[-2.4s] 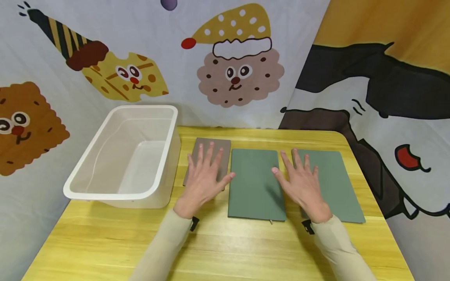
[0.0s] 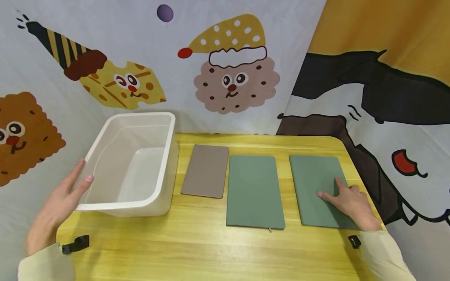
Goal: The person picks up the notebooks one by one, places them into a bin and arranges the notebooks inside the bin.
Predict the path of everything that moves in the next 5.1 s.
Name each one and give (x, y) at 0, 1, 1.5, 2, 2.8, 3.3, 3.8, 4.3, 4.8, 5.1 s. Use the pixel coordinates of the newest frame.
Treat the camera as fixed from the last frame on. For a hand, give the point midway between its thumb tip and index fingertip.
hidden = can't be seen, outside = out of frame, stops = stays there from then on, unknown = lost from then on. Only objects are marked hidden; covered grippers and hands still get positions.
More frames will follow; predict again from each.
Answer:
green notebook: (324, 190) (322, 190) (323, 188) (328, 185) (324, 179) (318, 173) (300, 170) (268, 167) (231, 159) (208, 157)
right hand: (334, 186) (334, 182) (344, 178) (350, 172) (351, 167) (346, 162) (328, 158) (296, 151) (263, 141) (239, 137)

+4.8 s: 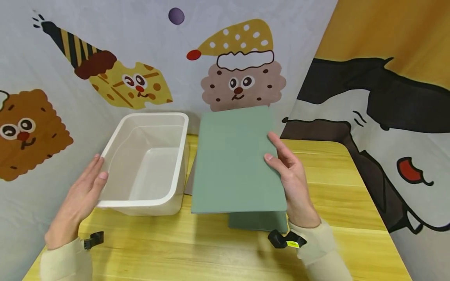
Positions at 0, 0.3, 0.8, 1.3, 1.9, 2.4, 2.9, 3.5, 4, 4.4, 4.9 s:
green notebook: (238, 160) (214, 157) (181, 153) (167, 152) (155, 159) (149, 160) (149, 166) (156, 176) stops
green notebook with ribbon bookmark: (257, 221) (257, 221) (257, 221) (257, 221) (257, 221) (257, 221) (257, 221) (257, 221) (257, 221) (257, 221) (263, 192)
right hand: (269, 143) (246, 138) (209, 135) (188, 133) (171, 138) (163, 140) (158, 141) (189, 157) (239, 169) (268, 174) (270, 183)

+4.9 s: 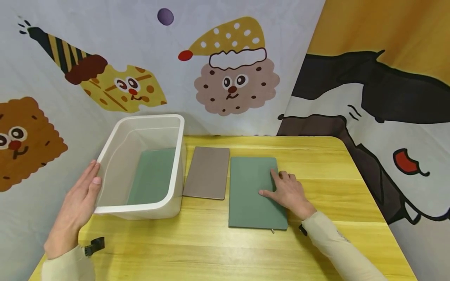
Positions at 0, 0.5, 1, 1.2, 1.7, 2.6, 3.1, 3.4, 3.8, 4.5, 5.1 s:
green notebook with ribbon bookmark: (257, 192) (262, 189) (262, 188) (263, 188) (263, 187) (266, 184) (270, 183) (270, 181) (270, 180) (262, 176) (253, 174)
right hand: (268, 181) (274, 178) (275, 178) (273, 177) (280, 171) (285, 165) (290, 163) (291, 161) (293, 159) (291, 154) (285, 152)

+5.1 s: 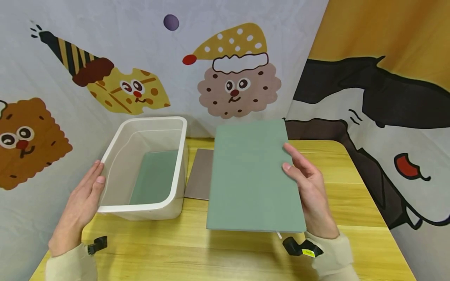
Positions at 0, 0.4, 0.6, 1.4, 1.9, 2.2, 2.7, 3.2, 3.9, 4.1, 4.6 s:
green notebook with ribbon bookmark: (254, 174) (240, 173) (230, 170) (189, 160) (169, 159) (164, 159) (156, 159) (147, 162) (153, 177) stops
right hand: (286, 153) (273, 151) (264, 148) (219, 140) (196, 138) (187, 139) (175, 139) (163, 141) (153, 144) (162, 145) (201, 159)

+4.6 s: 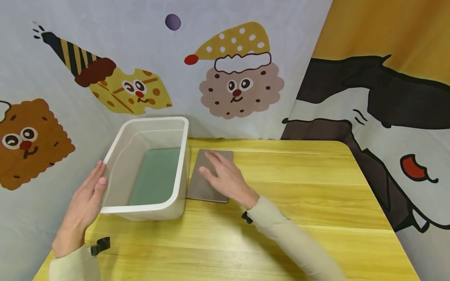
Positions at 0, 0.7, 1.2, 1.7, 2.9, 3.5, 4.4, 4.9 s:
small gray-brown notebook: (209, 177) (208, 175) (215, 177) (222, 178) (224, 179) (225, 178) (233, 174) (235, 172)
right hand: (203, 159) (218, 192) (228, 193) (233, 177) (230, 172) (234, 170) (245, 162) (246, 160)

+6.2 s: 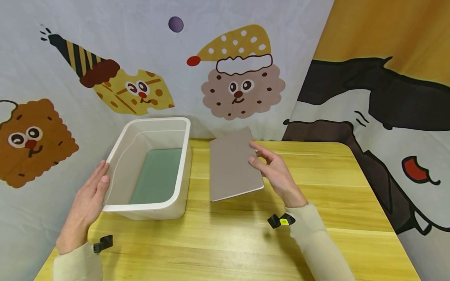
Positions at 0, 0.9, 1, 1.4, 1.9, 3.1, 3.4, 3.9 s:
small gray-brown notebook: (234, 165) (215, 163) (212, 164) (193, 164) (170, 162) (144, 164) (140, 166) (156, 182)
right hand: (251, 150) (238, 147) (234, 147) (217, 147) (189, 147) (157, 149) (154, 151) (156, 156)

